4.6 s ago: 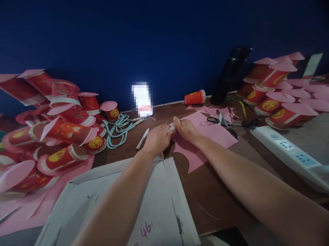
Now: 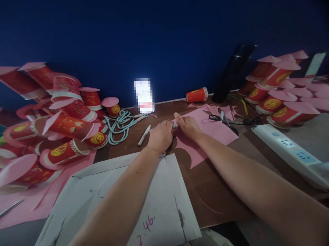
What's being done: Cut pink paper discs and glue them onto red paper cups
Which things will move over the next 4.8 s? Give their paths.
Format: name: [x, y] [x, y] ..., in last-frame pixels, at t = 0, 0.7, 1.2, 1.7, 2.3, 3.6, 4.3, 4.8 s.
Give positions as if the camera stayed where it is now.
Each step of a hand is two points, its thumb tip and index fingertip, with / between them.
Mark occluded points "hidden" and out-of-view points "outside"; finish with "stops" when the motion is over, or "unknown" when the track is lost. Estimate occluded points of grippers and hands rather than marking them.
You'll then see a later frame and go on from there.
left hand: [173, 129]/[172, 128] [178, 126]/[175, 137] [176, 129]/[174, 127] [177, 125]/[176, 133] [179, 127]/[175, 134] [176, 125]/[175, 133] [179, 127]/[176, 135] [171, 120]/[173, 123]
right hand: [175, 114]/[178, 129] [175, 117]/[176, 131] [178, 114]/[177, 126] [177, 114]/[178, 129] [177, 114]/[177, 129] [176, 115]/[178, 130] [177, 115]/[178, 130] [183, 108]/[177, 121]

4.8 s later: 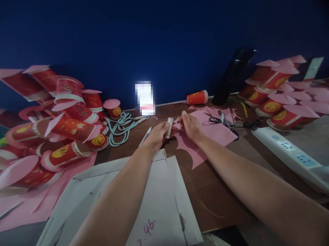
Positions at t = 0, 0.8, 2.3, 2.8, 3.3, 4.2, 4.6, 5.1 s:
white glue stick: [169, 127] [167, 121] [178, 125] [180, 124] [194, 120] [186, 122] [183, 121] [180, 120]
left hand: [172, 123]/[173, 125] [167, 117]/[163, 120] [180, 131]/[175, 133] [181, 131]/[176, 132] [196, 140]/[187, 143] [183, 134]/[182, 134] stops
right hand: [184, 111]/[178, 124] [179, 114]/[174, 123] [182, 110]/[174, 118] [185, 106]/[178, 118] [200, 98]/[193, 108] [187, 116]/[183, 115] [186, 114]/[182, 112] [186, 112]/[185, 113]

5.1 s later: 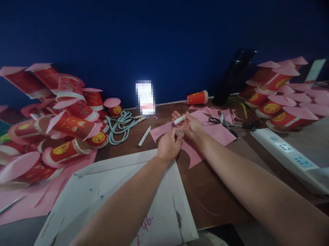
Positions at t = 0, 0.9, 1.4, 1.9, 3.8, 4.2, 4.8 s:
white glue stick: [180, 120] [185, 111] [184, 114] [184, 116] stops
left hand: [181, 134]/[181, 134] [182, 136]/[181, 134] [182, 135]/[182, 130] [175, 128]/[172, 132] unknown
right hand: [185, 112]/[184, 113] [186, 111]/[187, 108] [187, 117]/[188, 113] [187, 119]/[188, 116] [185, 120]/[185, 117] [181, 119]/[183, 116] [184, 118]/[185, 116]

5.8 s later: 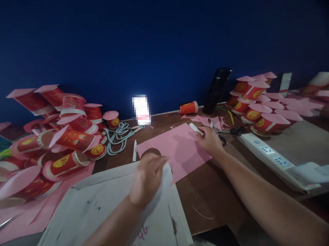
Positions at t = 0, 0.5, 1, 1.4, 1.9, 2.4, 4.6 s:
white glue stick: [196, 130] [199, 131] [204, 133] [203, 136] stops
white marker pen: [135, 151] [136, 147] [133, 147] [145, 138] [151, 137] [149, 138] hidden
stack of nested red paper cups: [189, 108] [189, 108] [189, 108] [189, 108] [189, 108] [187, 109] [182, 112]
left hand: [160, 162]/[168, 159] [137, 150]/[132, 147] [133, 150]/[129, 144] [143, 145]/[139, 135] [149, 147]/[149, 140] [149, 146]/[149, 140] [170, 157]/[155, 139]
right hand: [197, 132]/[197, 128] [201, 134]/[200, 131] [206, 135]/[205, 131] [204, 114]/[204, 111] [193, 111]/[191, 108] [191, 113]/[191, 112] unknown

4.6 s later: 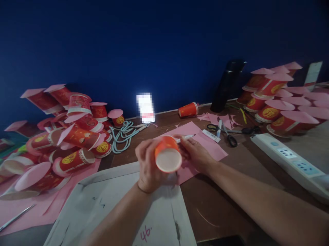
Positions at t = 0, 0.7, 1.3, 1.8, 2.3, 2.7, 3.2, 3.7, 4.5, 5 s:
white marker pen: hidden [192, 141] [186, 134] [186, 135] [185, 136] [185, 137] [186, 136] [179, 134] [164, 146] [165, 147]
single red paper cup: [168, 154] [156, 130] [159, 133] [162, 135] [162, 135] [161, 135] [163, 135] [162, 135] [161, 132] [161, 132]
left hand: [174, 158]/[158, 140] [163, 135]/[140, 119] [165, 137]/[152, 121] [165, 141]/[157, 125] [165, 138]/[157, 125] [158, 133]/[155, 124] [161, 134]/[158, 126] [158, 132]/[158, 126] [158, 133]/[157, 126] [162, 135]/[157, 125]

